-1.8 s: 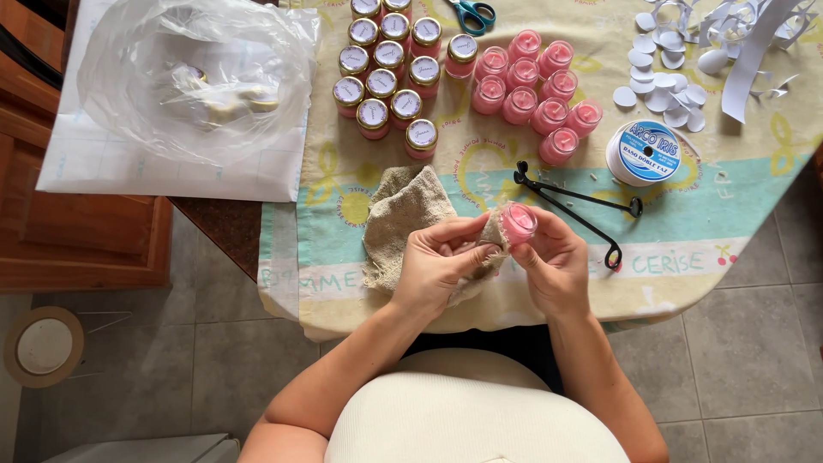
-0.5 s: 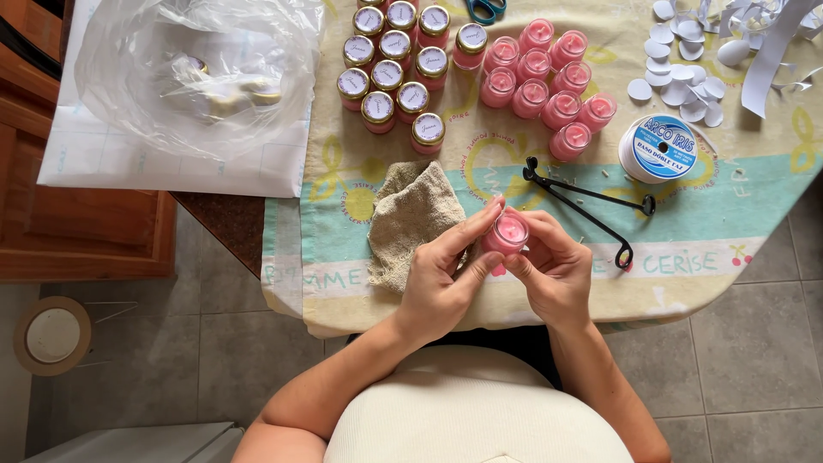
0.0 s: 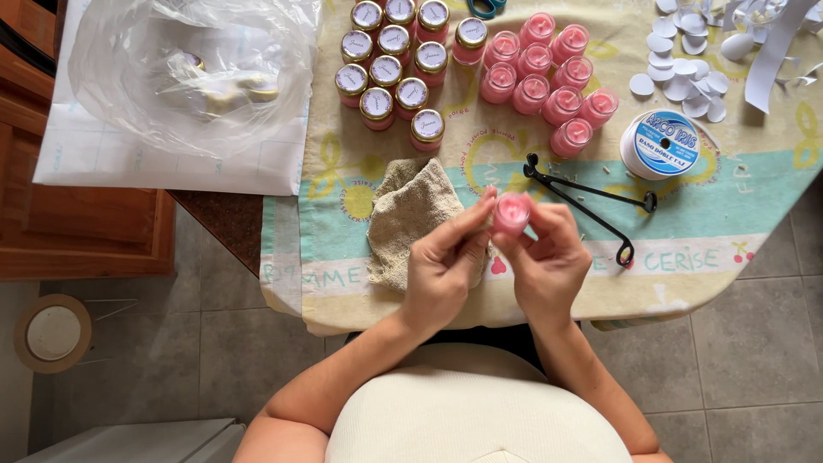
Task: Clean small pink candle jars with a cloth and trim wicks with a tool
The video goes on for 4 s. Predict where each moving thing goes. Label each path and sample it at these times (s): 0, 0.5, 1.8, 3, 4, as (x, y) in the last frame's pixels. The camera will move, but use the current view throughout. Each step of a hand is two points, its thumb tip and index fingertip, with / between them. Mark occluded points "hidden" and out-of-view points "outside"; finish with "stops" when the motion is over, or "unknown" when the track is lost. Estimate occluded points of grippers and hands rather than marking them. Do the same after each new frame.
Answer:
beige cloth: (411, 216) (430, 227) (434, 204) (432, 206) (434, 213)
small pink candle jar: (511, 213) (533, 217) (490, 255) (485, 252) (481, 252)
left hand: (492, 235)/(494, 199) (458, 298)/(412, 263) (462, 254)/(460, 247) (455, 250)/(453, 230) (457, 246)/(451, 212)
right hand: (499, 234)/(526, 202) (562, 225)/(528, 199) (481, 274)/(496, 233) (479, 269)/(491, 231) (477, 271)/(488, 231)

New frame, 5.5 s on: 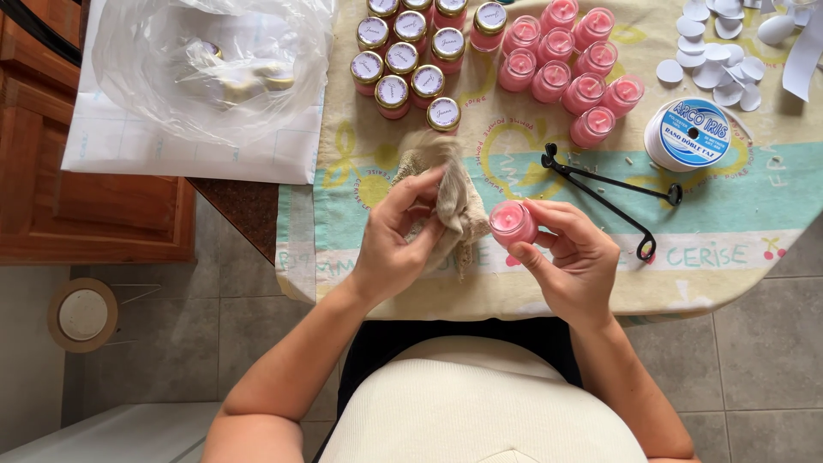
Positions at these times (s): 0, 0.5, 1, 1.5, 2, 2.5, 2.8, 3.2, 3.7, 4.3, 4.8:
beige cloth: (447, 199) (441, 211) (442, 241) (448, 214) (453, 215) (461, 233) (459, 235) (456, 231) (456, 226) (436, 212) (453, 228)
small pink candle jar: (512, 224) (512, 232) (512, 234) (519, 238) (539, 227) (535, 240) (528, 246) (522, 248) (522, 236) (477, 223) (579, 231)
left hand: (451, 220)/(451, 170) (454, 218)/(447, 181) (470, 191)/(478, 186) (490, 282)/(488, 241) (500, 259)/(501, 253) (490, 211)/(494, 191) (496, 240)/(497, 199) (499, 237)/(505, 209) (446, 203)/(450, 194) (465, 292)/(445, 219) (263, 62)/(237, 53)
right hand: (507, 246)/(526, 206) (509, 257)/(526, 211) (510, 258)/(525, 208) (515, 255)/(533, 214) (534, 244)/(555, 209) (516, 259)/(547, 219) (507, 265)/(537, 227) (504, 266)/(525, 231) (514, 257)/(533, 210) (478, 222)/(474, 219) (573, 250)/(596, 208)

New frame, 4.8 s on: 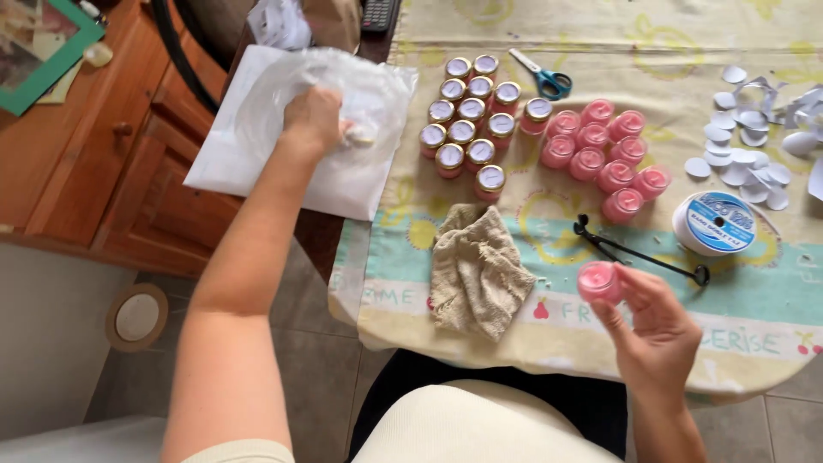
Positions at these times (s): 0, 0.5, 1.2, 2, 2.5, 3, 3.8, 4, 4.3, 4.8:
small pink candle jar: (599, 283) (591, 288) (557, 273) (565, 277) (570, 284) (558, 273) (521, 76) stops
gold lid with white label: hidden (375, 157) (494, 229) (544, 262) (557, 271) (547, 265) (522, 70) stops
left hand: (352, 124)/(334, 116) (384, 157)/(377, 155) (506, 243)/(502, 203) (546, 268)/(547, 250) (569, 297)/(582, 253) (551, 291)/(567, 244) (556, 77)/(546, 41) (522, 159)/(520, 135) (457, 290)/(468, 275) (471, 283)/(480, 268)
right hand: (595, 304)/(618, 269) (586, 308)/(606, 273) (560, 288)/(569, 254) (555, 281)/(580, 272) (549, 302)/(586, 269) (557, 297)/(581, 246) (612, 298)/(619, 282) (660, 292)/(666, 282) (584, 170)/(610, 144) (570, 112)/(587, 113)

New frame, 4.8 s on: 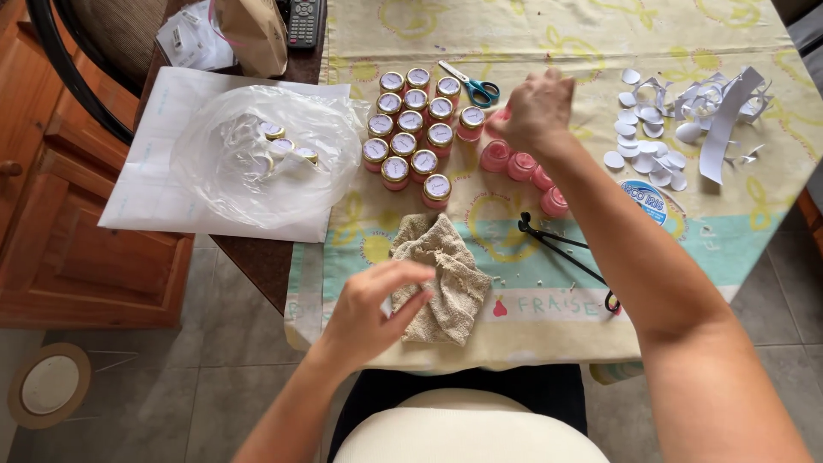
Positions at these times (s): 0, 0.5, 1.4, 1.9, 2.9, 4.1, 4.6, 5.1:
small pink candle jar: (499, 122) (544, 228) (514, 204) (517, 218) (519, 217) (510, 217) (515, 222) (515, 226)
black wick trimmer: (571, 251) (571, 251) (578, 255) (604, 282) (595, 276) (595, 260) (577, 254) (577, 254)
left hand: (433, 295)/(440, 279) (547, 246)/(537, 208) (501, 218)/(510, 196) (499, 214)/(515, 208) (502, 218)/(517, 205) (494, 197)/(512, 229) (498, 200)/(515, 229) (502, 206)/(515, 233)
right hand: (500, 120)/(515, 119) (568, 244)/(573, 206) (615, 291)/(615, 281) (627, 343)/(663, 302) (615, 336)/(651, 302) (640, 305)/(631, 248) (547, 224)/(545, 221) (536, 221)/(537, 228)

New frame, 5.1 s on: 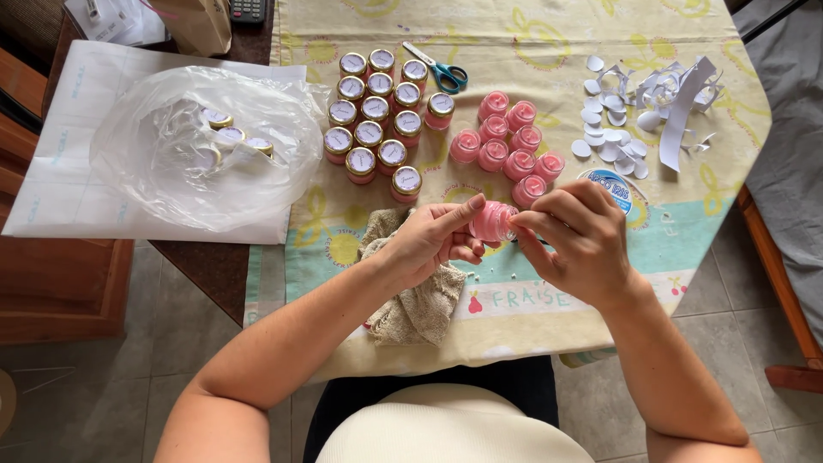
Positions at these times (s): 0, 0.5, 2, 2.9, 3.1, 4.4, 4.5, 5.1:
small pink candle jar: (494, 221) (503, 218) (424, 283) (419, 295) (423, 270) (484, 246) (489, 257) (503, 269)
gold lid with white label: hidden hidden hidden hidden hidden (449, 250) (460, 255) (480, 262)
left hand: (478, 200)/(491, 227) (477, 197)/(511, 236) (433, 333)/(383, 232) (433, 330)/(381, 231) (433, 334)/(381, 231) (464, 286)/(455, 233) (472, 288)/(464, 235) (491, 291)/(483, 245)
right hand: (516, 216)/(517, 224) (496, 240)/(505, 188) (422, 283)/(422, 272) (410, 314)/(414, 277) (414, 290)/(422, 261) (473, 274)/(496, 222) (475, 279)/(499, 230) (496, 280)/(511, 270)

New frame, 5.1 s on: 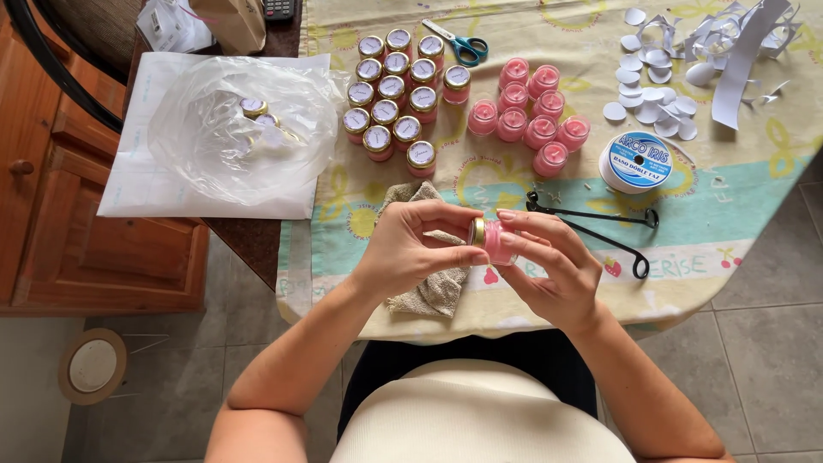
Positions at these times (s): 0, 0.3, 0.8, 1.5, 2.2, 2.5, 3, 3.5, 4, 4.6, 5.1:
small pink candle jar: (499, 240) (498, 245) (450, 127) stops
small pink candle jar: (482, 117) (482, 117) (482, 117) (482, 117) (501, 152) (536, 208) (443, 248) (430, 271) (439, 272) (537, 255) (537, 248)
gold lid with white label: (477, 234) (476, 242) (450, 121) stops
left hand: (487, 263)/(482, 218) (485, 268)/(488, 219) (451, 142)/(459, 110) (385, 247)/(392, 274) (436, 294)/(423, 254) (430, 266)/(409, 253) (447, 305)/(421, 231) (450, 301)/(417, 228) (452, 309)/(418, 231) (538, 277)/(522, 239) (475, 242)/(466, 233)
right hand: (492, 251)/(499, 239) (485, 264)/(507, 222) (500, 253)/(510, 206) (527, 171)/(531, 167) (496, 162)/(496, 124) (563, 209)/(526, 184) (431, 264)/(429, 230) (424, 291)/(423, 267) (434, 286)/(435, 259) (522, 280)/(558, 254) (516, 267)/(549, 243)

